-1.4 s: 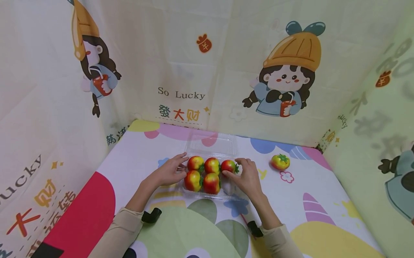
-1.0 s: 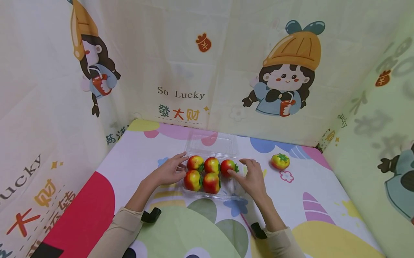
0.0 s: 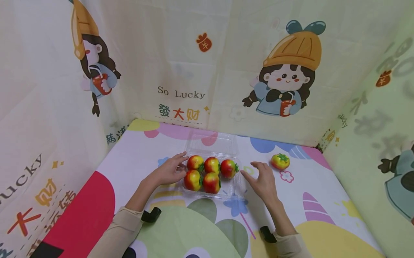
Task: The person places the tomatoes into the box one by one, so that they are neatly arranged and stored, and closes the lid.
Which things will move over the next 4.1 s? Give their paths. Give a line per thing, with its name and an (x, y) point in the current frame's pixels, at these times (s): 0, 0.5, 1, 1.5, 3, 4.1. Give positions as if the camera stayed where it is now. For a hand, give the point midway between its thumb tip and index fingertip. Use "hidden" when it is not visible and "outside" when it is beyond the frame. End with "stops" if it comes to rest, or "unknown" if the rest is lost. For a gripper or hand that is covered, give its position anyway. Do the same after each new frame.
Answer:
right hand: (248, 170) (257, 169) (267, 167) (273, 167) (279, 159) (279, 160)

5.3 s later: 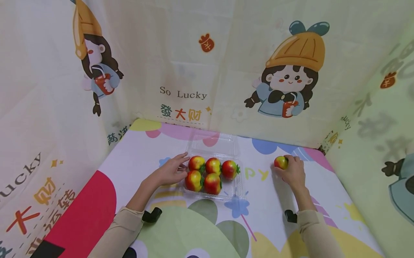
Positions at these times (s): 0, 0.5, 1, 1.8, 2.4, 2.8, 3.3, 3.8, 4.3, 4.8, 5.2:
red and yellow tomato: (281, 163) (280, 163) (277, 163) (269, 167) (263, 169) (257, 171) (250, 172) (244, 174) (237, 178) (233, 181) (231, 184)
right hand: (282, 163) (282, 163) (278, 163) (269, 168) (263, 171) (257, 172) (251, 174) (243, 176) (237, 180) (232, 183) (230, 187)

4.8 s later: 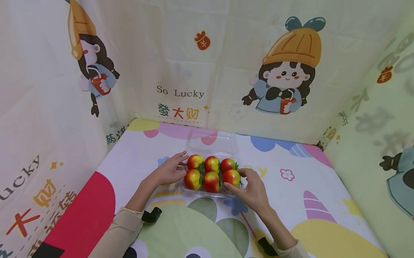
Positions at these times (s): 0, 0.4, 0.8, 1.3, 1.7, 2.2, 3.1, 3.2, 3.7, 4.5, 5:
clear plastic box with hinged lid: (212, 165) (212, 165) (212, 165) (212, 165) (212, 165) (212, 165) (212, 165) (213, 164) (214, 161) (215, 157) (216, 162)
right hand: (231, 181) (229, 185) (228, 186) (234, 180) (239, 169) (243, 153) (240, 144) (241, 144) (246, 139) (255, 133) (258, 142)

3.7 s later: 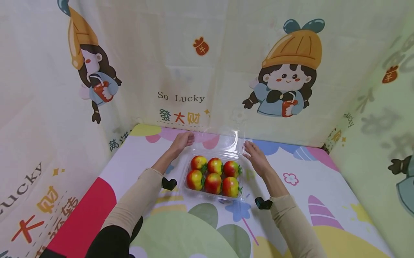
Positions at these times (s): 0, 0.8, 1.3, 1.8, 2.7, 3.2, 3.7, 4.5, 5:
clear plastic box with hinged lid: (215, 166) (215, 162) (215, 167) (215, 172) stops
left hand: (192, 133) (187, 129) (183, 136) (182, 154) (181, 176) (180, 179) (181, 188) (180, 194) (180, 194)
right hand: (247, 143) (256, 137) (258, 146) (256, 163) (250, 189) (245, 198) (243, 204) stops

